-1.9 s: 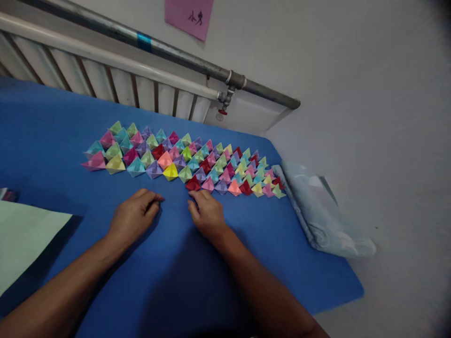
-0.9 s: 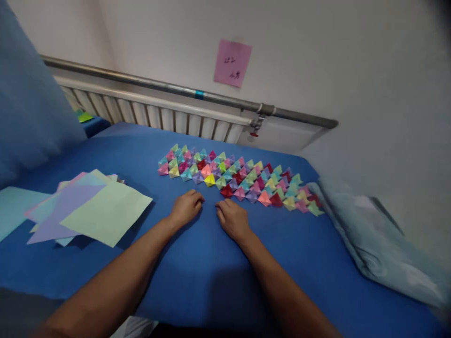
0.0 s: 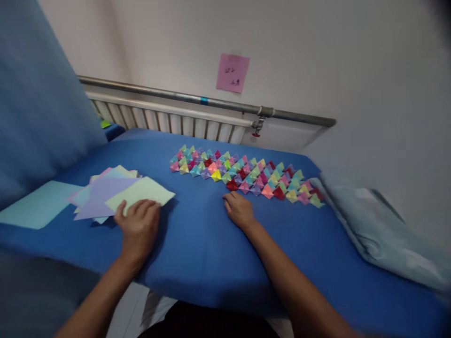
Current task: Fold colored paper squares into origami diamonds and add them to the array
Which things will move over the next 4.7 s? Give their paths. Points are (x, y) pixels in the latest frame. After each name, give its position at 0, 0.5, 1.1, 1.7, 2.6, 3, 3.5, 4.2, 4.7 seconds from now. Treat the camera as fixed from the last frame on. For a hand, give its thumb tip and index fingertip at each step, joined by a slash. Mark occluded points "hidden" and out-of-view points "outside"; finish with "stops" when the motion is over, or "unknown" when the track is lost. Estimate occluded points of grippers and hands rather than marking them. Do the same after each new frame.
light green paper square: (140, 196) (193, 230) (188, 230) (189, 230) (189, 230) (190, 229) (189, 228) (175, 201) (175, 201)
lavender paper square: (101, 196) (101, 196) (101, 196) (101, 196) (101, 196) (101, 196) (101, 196) (103, 193) (209, 228)
left hand: (156, 210)/(161, 208) (190, 246)/(198, 250) (190, 247)/(197, 249) (190, 248)/(197, 250) (191, 248)/(197, 249) (191, 246)/(197, 248) (191, 246)/(198, 249) (135, 208)/(132, 193) (199, 260)/(214, 260)
right hand: (226, 200)/(221, 199) (225, 200)/(221, 199) (227, 201)/(222, 200) (227, 201)/(222, 200) (227, 202)/(223, 200) (227, 201)/(222, 200) (227, 201)/(223, 200) (227, 200)/(222, 199) (220, 221)/(212, 216)

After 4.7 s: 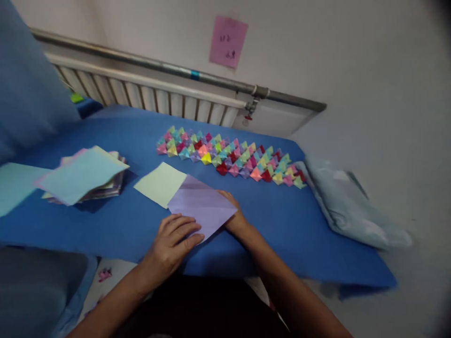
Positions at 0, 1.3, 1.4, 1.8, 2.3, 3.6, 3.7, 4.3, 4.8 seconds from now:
lavender paper square: (199, 207) (242, 244) (244, 245) (245, 234) (244, 234) (249, 227) (246, 227) stops
left hand: (190, 239)/(205, 238) (221, 259)/(231, 258) (220, 257)/(231, 251) (223, 233)/(221, 206) (237, 247)/(244, 245) (235, 240)/(240, 241) (232, 241)/(238, 241) (237, 243)/(241, 241) (240, 247)/(246, 243)
right hand: (211, 203)/(203, 198) (265, 261)/(253, 257) (264, 262)/(254, 255) (261, 246)/(260, 226) (256, 246)/(251, 245) (268, 238)/(261, 229) (265, 246)/(258, 239) (261, 244)/(255, 242) (261, 246)/(255, 246)

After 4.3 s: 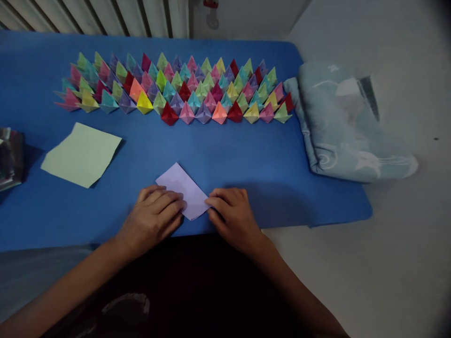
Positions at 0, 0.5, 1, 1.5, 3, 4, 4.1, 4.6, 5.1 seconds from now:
lavender paper square: (183, 192) (183, 192) (181, 186) (181, 187) (184, 211) (189, 200) (188, 200) (188, 197) (188, 189)
left hand: (180, 210)/(186, 205) (183, 213)/(191, 207) (181, 204)/(181, 200) (181, 199)/(176, 197) (172, 202)/(175, 200) (172, 212)/(185, 204) (177, 217)/(184, 204) (180, 210)/(187, 206) (180, 203)/(180, 199)
right hand: (210, 205)/(204, 204) (210, 207)/(205, 207) (210, 203)/(210, 205) (211, 199)/(212, 206) (187, 200)/(183, 184) (207, 211)/(197, 203) (208, 209)/(200, 206) (211, 215)/(199, 207) (210, 205)/(206, 208)

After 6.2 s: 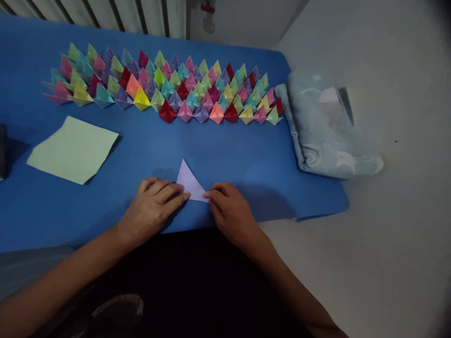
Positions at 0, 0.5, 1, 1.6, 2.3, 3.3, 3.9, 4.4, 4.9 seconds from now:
lavender paper square: (188, 184) (189, 186) (190, 178) (185, 109) (190, 129) (192, 139) (185, 118) (186, 124) (187, 135)
left hand: (175, 199)/(191, 194) (173, 203)/(185, 198) (180, 187)/(175, 175) (174, 108)/(170, 117) (177, 124)/(174, 133) (179, 128)/(174, 138) (172, 115)/(170, 125) (174, 120)/(173, 128) (174, 119)/(175, 129)
right hand: (213, 199)/(200, 195) (197, 187)/(194, 178) (196, 179)/(200, 182) (207, 70)/(208, 73) (192, 98)/(198, 92) (204, 119)/(203, 98) (193, 119)/(196, 106) (191, 126)/(184, 122) (187, 130)/(179, 134)

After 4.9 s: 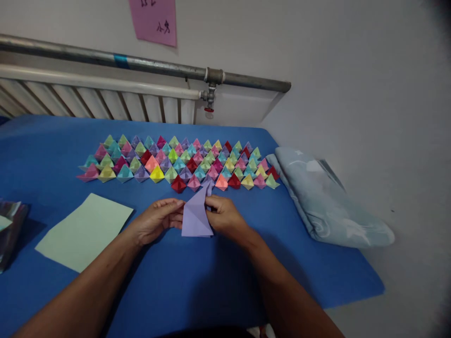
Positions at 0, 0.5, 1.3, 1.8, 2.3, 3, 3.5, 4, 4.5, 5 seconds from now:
lavender paper square: (197, 214) (187, 219) (181, 222) (185, 227) (181, 221) (186, 217) (186, 231) (189, 217) (187, 223) (185, 218)
left hand: (187, 204)/(185, 207) (181, 192)/(182, 210) (185, 201)/(175, 209) (189, 208)/(185, 206) (185, 204)/(182, 201) (182, 199)/(180, 197) (189, 207)/(188, 203) (190, 209)/(180, 218) (191, 209)/(183, 217) (185, 215)/(172, 221)
right hand: (196, 209)/(189, 212) (193, 217)/(185, 219) (196, 222)/(180, 225) (189, 209)/(188, 200) (190, 212)/(190, 209) (205, 193)/(201, 193) (190, 223)/(188, 207) (190, 219)/(190, 202) (189, 217)/(188, 205) (194, 214)/(188, 204)

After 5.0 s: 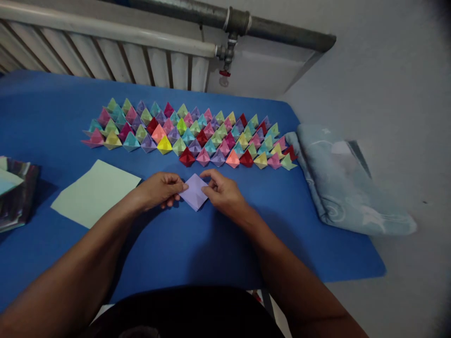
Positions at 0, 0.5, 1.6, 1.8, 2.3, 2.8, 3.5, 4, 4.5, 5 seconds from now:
left hand: (195, 188)/(181, 193) (186, 190)/(189, 189) (185, 200)/(188, 194) (186, 199)/(189, 193) (186, 196)/(186, 195) (187, 190)/(180, 193) (182, 190)/(192, 187) (171, 196)/(190, 195) (182, 200)/(188, 202) (185, 197)/(189, 194)
right hand: (203, 188)/(197, 178) (203, 191)/(197, 191) (204, 202)/(199, 195) (205, 198)/(200, 196) (205, 193)/(205, 197) (206, 189)/(208, 196) (208, 189)/(211, 193) (207, 190)/(211, 193) (212, 190)/(205, 189) (210, 192)/(200, 191)

